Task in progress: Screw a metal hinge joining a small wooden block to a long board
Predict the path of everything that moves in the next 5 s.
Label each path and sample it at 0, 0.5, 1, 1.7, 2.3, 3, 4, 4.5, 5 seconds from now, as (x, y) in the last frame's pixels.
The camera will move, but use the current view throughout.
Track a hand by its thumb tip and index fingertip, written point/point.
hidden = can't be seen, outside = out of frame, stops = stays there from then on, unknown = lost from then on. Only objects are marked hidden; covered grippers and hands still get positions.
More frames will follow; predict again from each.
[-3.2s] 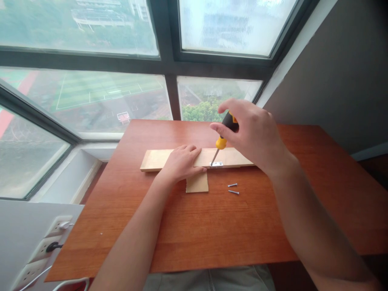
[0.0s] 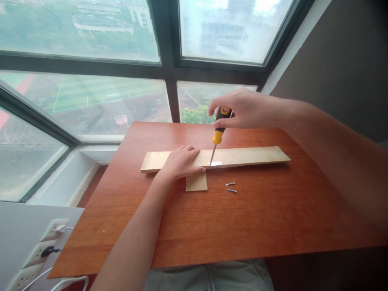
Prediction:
yellow and black screwdriver: (218, 137) (218, 140) (218, 141) (218, 141) (218, 137) (218, 142) (220, 131) (235, 137) (225, 146)
right hand: (216, 125)/(212, 120) (209, 126)/(217, 126) (223, 132)/(213, 131) (206, 130)/(223, 128) (221, 124)/(215, 122) (215, 136)/(218, 130) (213, 117)/(229, 120) (252, 127)/(250, 136) (236, 149)/(231, 154)

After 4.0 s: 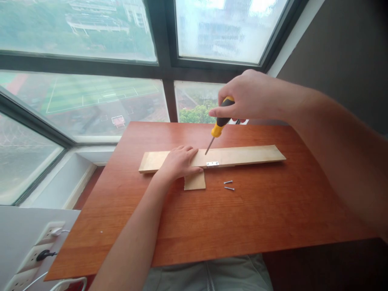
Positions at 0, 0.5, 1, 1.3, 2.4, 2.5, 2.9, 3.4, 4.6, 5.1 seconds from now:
yellow and black screwdriver: (217, 130) (232, 136) (223, 145) (224, 150) (228, 155) (225, 159) (221, 162) (223, 157) (222, 156) (220, 156)
small wooden block: (195, 179) (195, 179) (195, 179) (195, 179) (201, 181) (203, 180) (206, 178) (206, 177) (211, 171) (212, 171)
left hand: (202, 170)/(199, 154) (201, 166)/(197, 151) (198, 164)/(197, 150) (199, 161)/(198, 149) (204, 191)/(197, 175) (205, 190)/(198, 174) (209, 188)/(200, 172) (209, 187)/(202, 170) (213, 178)/(207, 167) (211, 177)/(208, 171)
right hand: (211, 117)/(226, 119) (248, 126)/(247, 135) (234, 148)/(228, 153) (229, 159)/(224, 159) (222, 161)/(221, 164) (220, 165)/(221, 168) (216, 169)/(216, 167) (218, 162)/(217, 161) (215, 159)/(215, 163) (215, 160)/(218, 165)

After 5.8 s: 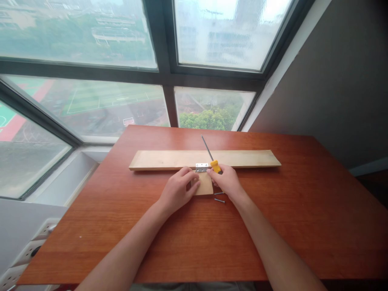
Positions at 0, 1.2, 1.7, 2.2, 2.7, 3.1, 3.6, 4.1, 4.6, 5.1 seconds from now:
yellow and black screwdriver: (215, 166) (214, 168) (215, 168) (226, 180) (225, 192) (226, 194) (229, 191) (222, 178) (214, 168) (212, 165)
silver screw: (218, 193) (218, 193) (218, 193) (218, 193) (218, 196) (219, 199) (218, 191) (216, 183) (210, 173) (209, 171)
right hand: (208, 170)/(211, 175) (209, 174)/(211, 177) (211, 174)/(212, 178) (222, 185)/(227, 187) (223, 197)/(227, 201) (224, 199)/(229, 203) (225, 196)/(231, 201) (219, 185)/(220, 185) (213, 174)/(220, 177) (213, 171)/(219, 174)

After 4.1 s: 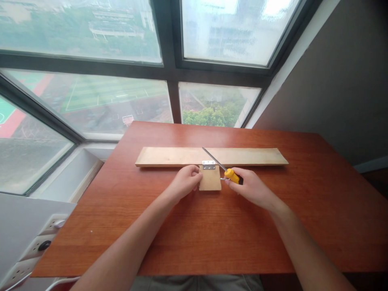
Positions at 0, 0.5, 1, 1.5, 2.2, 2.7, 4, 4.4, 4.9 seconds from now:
yellow and black screwdriver: (229, 174) (221, 163) (219, 161) (208, 161) (202, 163) (215, 156) (212, 157) (217, 156) (217, 156)
silver screw: (224, 179) (218, 169) (216, 166) hidden hidden (206, 167) stops
right hand: (226, 180)/(226, 181) (221, 169)/(227, 172) (220, 167)/(226, 169) (214, 166)/(217, 169) (208, 167)/(210, 168) (220, 162)/(225, 165) (215, 163)/(222, 164) stops

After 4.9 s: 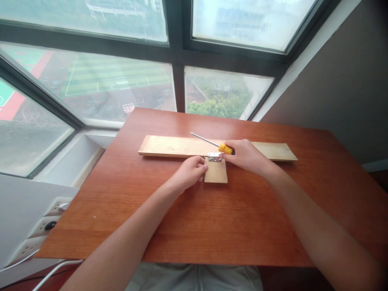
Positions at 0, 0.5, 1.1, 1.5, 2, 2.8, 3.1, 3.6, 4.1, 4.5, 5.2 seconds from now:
yellow and black screwdriver: (222, 148) (217, 146) (216, 146) (216, 146) (233, 137) (248, 128) (239, 130) (233, 131) (232, 133) (232, 133) (228, 136)
right hand: (222, 155)/(228, 156) (211, 154)/(223, 154) (212, 156)/(222, 155) (212, 154)/(223, 154) (244, 149)/(232, 137) (258, 104)/(264, 89) (247, 105)/(251, 93) (238, 108)/(239, 96) (232, 114)/(237, 98) (235, 112)/(238, 99) (236, 133)/(231, 109)

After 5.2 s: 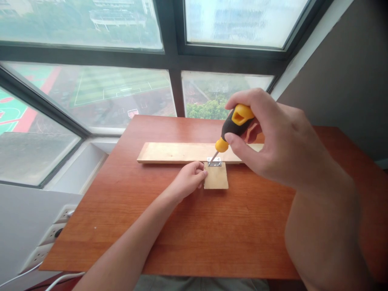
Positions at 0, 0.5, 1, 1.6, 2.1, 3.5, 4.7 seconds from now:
right hand: (231, 139)/(224, 116) (220, 133)/(225, 120) (227, 133)/(222, 112) (232, 139)/(216, 119) (231, 139)/(216, 117) (229, 132)/(222, 111) (229, 136)/(225, 112)

